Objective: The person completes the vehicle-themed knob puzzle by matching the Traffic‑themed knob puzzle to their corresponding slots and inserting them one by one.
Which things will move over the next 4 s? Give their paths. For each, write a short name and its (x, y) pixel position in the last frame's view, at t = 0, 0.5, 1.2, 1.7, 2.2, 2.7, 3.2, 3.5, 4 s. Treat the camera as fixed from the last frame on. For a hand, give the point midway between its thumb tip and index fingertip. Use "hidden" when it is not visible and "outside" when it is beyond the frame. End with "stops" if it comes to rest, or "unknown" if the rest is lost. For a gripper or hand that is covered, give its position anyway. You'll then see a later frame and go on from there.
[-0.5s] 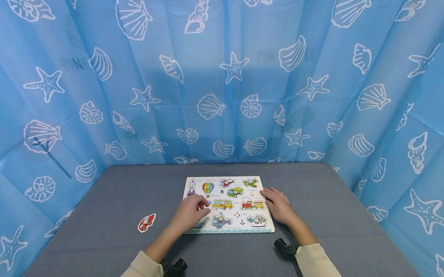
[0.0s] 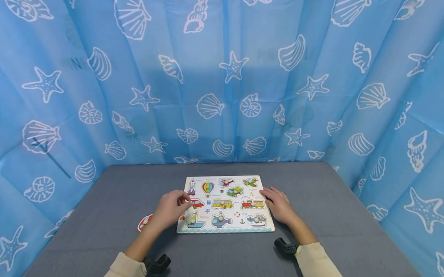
red car puzzle piece: (146, 222) (146, 222) (146, 222) (147, 223) (154, 216) (170, 204) (187, 202) (194, 204) (195, 204)
left hand: (195, 204) (178, 210) (160, 218) (152, 222) (159, 217) (174, 206) (190, 203) (196, 204) (201, 205)

